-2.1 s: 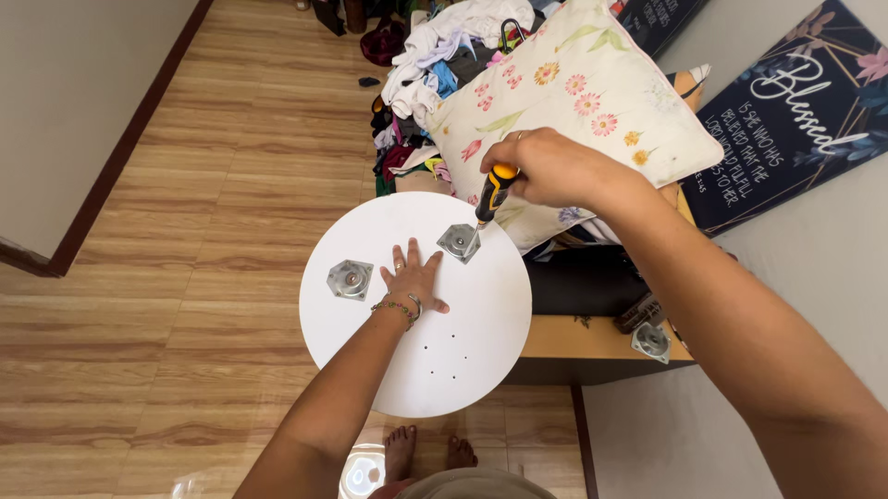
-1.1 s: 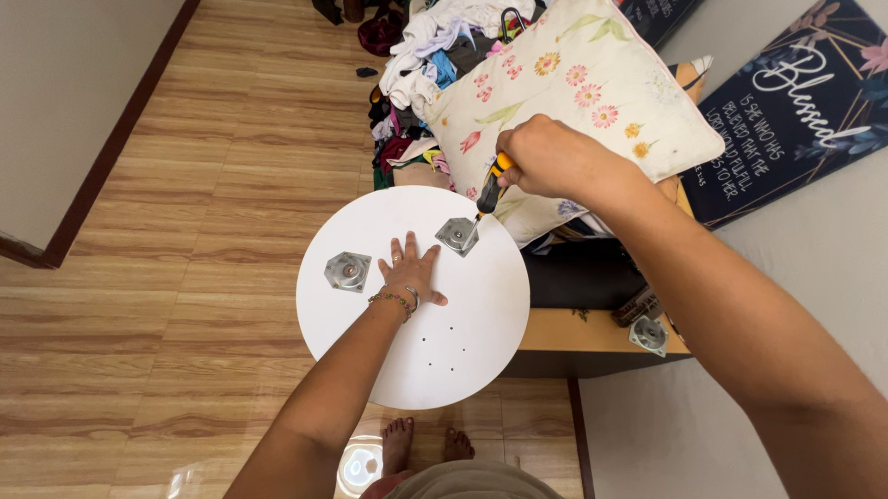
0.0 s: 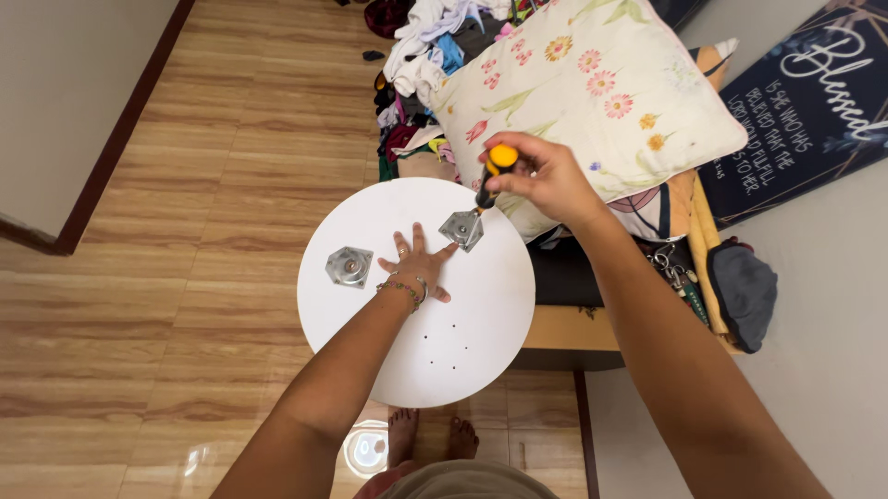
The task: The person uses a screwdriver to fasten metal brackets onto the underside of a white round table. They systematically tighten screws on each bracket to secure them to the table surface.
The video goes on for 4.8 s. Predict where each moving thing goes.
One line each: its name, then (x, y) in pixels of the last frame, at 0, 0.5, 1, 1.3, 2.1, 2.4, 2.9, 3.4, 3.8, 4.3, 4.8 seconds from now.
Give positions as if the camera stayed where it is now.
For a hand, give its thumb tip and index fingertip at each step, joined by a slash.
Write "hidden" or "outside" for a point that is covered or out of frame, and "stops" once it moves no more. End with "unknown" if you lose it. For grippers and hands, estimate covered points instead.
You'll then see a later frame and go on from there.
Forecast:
yellow and black screwdriver: (490, 186) (491, 186) (550, 151) (619, 221) (577, 263) (586, 209) (482, 143) (476, 144) (470, 147) (479, 152) (473, 144)
left hand: (446, 306)/(455, 245) (447, 306)/(456, 245) (449, 303)/(456, 239) (480, 307)/(476, 244) (474, 252)/(459, 222) (473, 250)/(457, 216) (439, 208)/(451, 195) (444, 205)/(458, 196) (440, 209)/(456, 198) (458, 197)/(464, 182) (462, 185)/(464, 176)
right hand: (491, 187)/(487, 146) (494, 187)/(494, 146) (572, 136)/(600, 86) (686, 217)/(708, 210) (626, 274)/(632, 275) (627, 206)/(651, 189) (485, 132)/(490, 91) (479, 135)/(478, 95) (478, 140)/(466, 107) (500, 141)/(482, 128) (474, 130)/(466, 103)

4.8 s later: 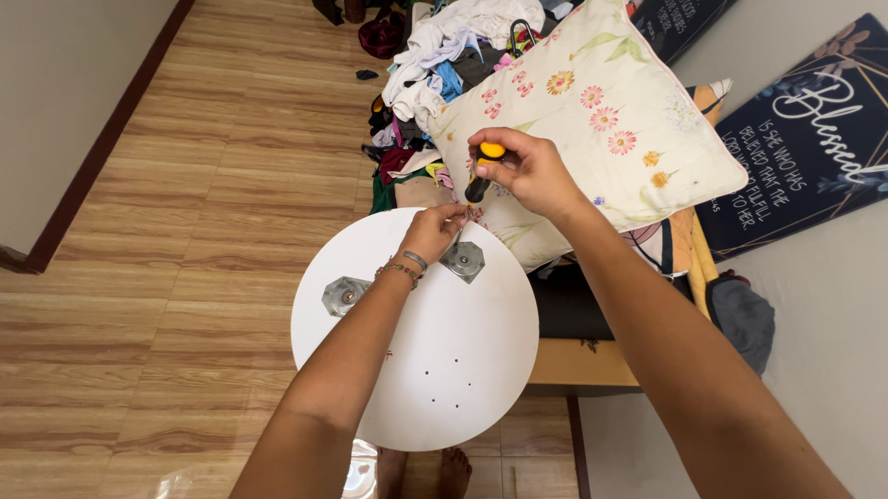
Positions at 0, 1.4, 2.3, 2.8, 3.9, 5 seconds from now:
yellow and black screwdriver: (479, 184) (527, 191) (518, 198) (530, 198) (519, 190) (541, 219)
left hand: (464, 219)/(466, 209) (468, 261)/(484, 233) (474, 244)/(486, 226) (499, 227)/(501, 216) (490, 240)/(493, 210) (485, 250)/(500, 243)
right hand: (480, 171)/(472, 144) (536, 180)/(532, 152) (539, 197)/(515, 175) (563, 190)/(542, 181) (527, 181)/(526, 144) (551, 214)/(548, 177)

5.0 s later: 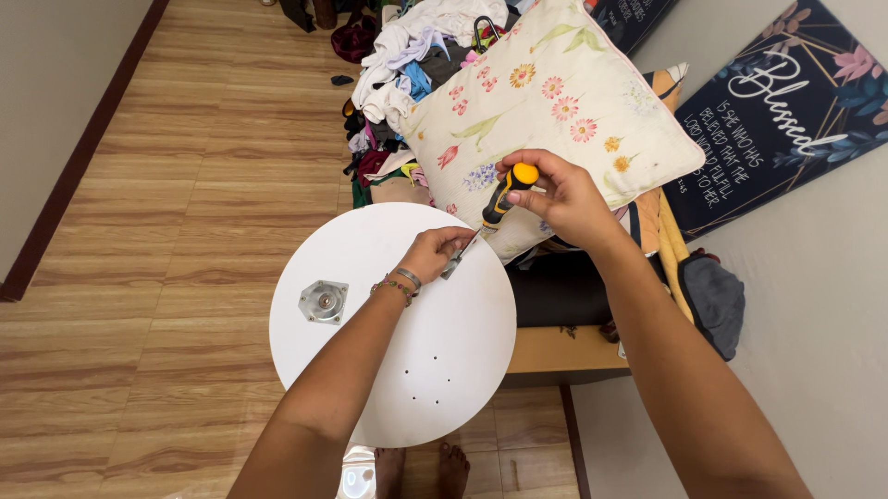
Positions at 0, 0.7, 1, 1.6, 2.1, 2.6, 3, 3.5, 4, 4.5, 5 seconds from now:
yellow and black screwdriver: (499, 205) (488, 209) (485, 214) (492, 207) (478, 227) (477, 231) (473, 230) (472, 230) (472, 228) (464, 230) (453, 203)
left hand: (458, 244)/(472, 236) (465, 249)/(471, 236) (472, 247)/(470, 240) (430, 268)/(444, 252) (417, 278)/(443, 263) (420, 280)/(447, 265) (421, 279)/(447, 265) (422, 277)/(447, 262) (439, 273)/(448, 255) (454, 262)/(458, 254) (418, 299)/(406, 252)
right hand: (509, 200)/(502, 165) (505, 205)/(484, 173) (499, 213)/(482, 180) (505, 204)/(489, 171) (490, 231)/(479, 194) (490, 233)/(478, 196) (488, 231)/(475, 195) (483, 233)/(471, 196) (488, 229)/(468, 198) (476, 234)/(463, 197) (461, 207)/(449, 168)

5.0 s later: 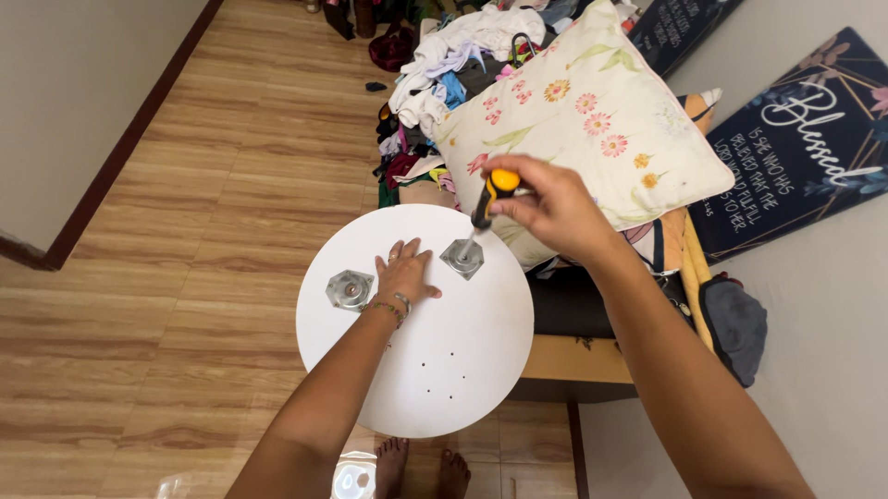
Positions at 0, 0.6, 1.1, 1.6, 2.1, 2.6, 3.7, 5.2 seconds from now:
yellow and black screwdriver: (487, 205) (466, 203) (466, 212) (466, 202) (462, 207) (375, 214) (355, 228) (345, 217)
left hand: (438, 300)/(430, 254) (436, 297)/(441, 255) (435, 295)/(441, 255) (455, 242)/(455, 233) (436, 314)/(429, 290) (351, 290)/(360, 272) (360, 272)/(372, 261) (368, 287)/(351, 255)
right hand: (494, 210)/(486, 171) (475, 205)/(467, 168) (479, 217)/(461, 186) (478, 207)/(462, 170) (463, 207)/(456, 171) (381, 210)/(370, 170) (362, 229)/(344, 195) (359, 214)/(330, 192)

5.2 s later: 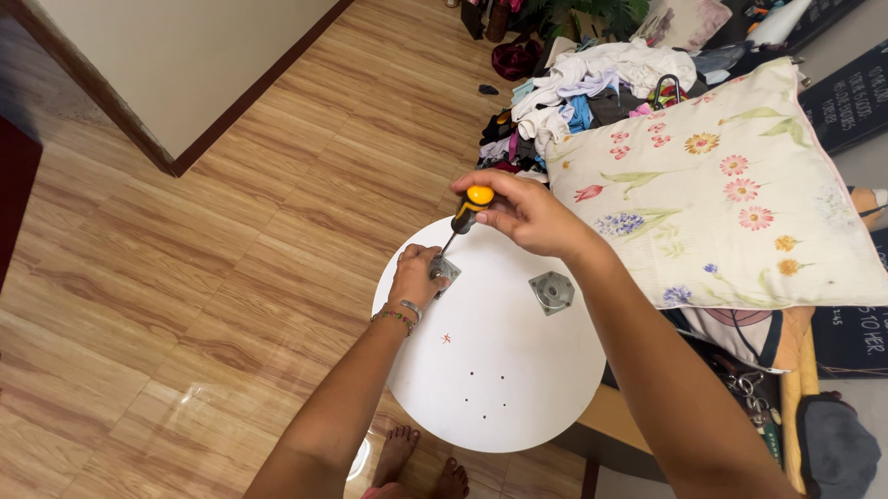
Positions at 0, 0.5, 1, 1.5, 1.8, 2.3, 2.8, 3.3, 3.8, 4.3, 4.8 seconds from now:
yellow and black screwdriver: (465, 216) (470, 199) (464, 202) (466, 205) (473, 206) (469, 210) (474, 192) (462, 202) (458, 204) stops
left hand: (445, 286)/(438, 249) (447, 286)/(437, 250) (447, 285)/(438, 250) (448, 281)/(442, 253) (449, 283)/(447, 254) (434, 294)/(394, 250) stops
right hand: (479, 218)/(460, 188) (481, 196)/(469, 163) (468, 205)/(461, 170) (468, 208)/(468, 170) (473, 208)/(476, 172) (469, 212)/(472, 171) (472, 186)/(475, 144) (467, 199)/(470, 161) (461, 200)/(463, 160) stops

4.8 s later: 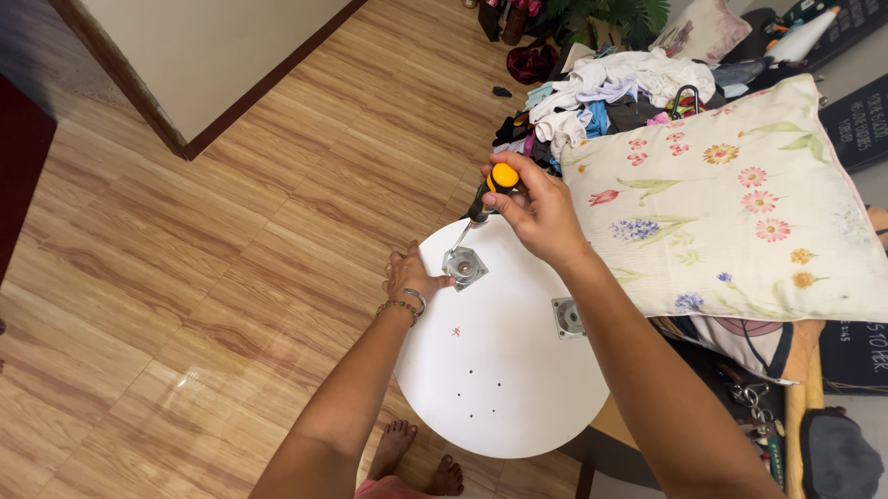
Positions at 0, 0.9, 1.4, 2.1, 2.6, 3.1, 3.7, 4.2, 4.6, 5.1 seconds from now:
yellow and black screwdriver: (484, 200) (476, 202) (466, 210) (481, 203) (480, 216) (475, 219) (478, 216) (480, 219) (475, 222) (469, 227)
left hand: (455, 286)/(414, 243) (455, 288)/(412, 244) (455, 286)/(416, 249) (449, 284)/(415, 246) (444, 272)/(417, 243) (446, 270)/(418, 243) (446, 270)/(417, 243) (446, 270)/(417, 242) (440, 272)/(419, 243) (452, 286)/(419, 249)
right hand: (490, 197)/(492, 159) (475, 200)/(481, 164) (467, 213)/(465, 170) (489, 205)/(493, 159) (484, 218)/(486, 175) (479, 223)/(478, 181) (480, 219)/(483, 176) (485, 223)/(483, 185) (481, 230)/(474, 191) (466, 236)/(463, 194)

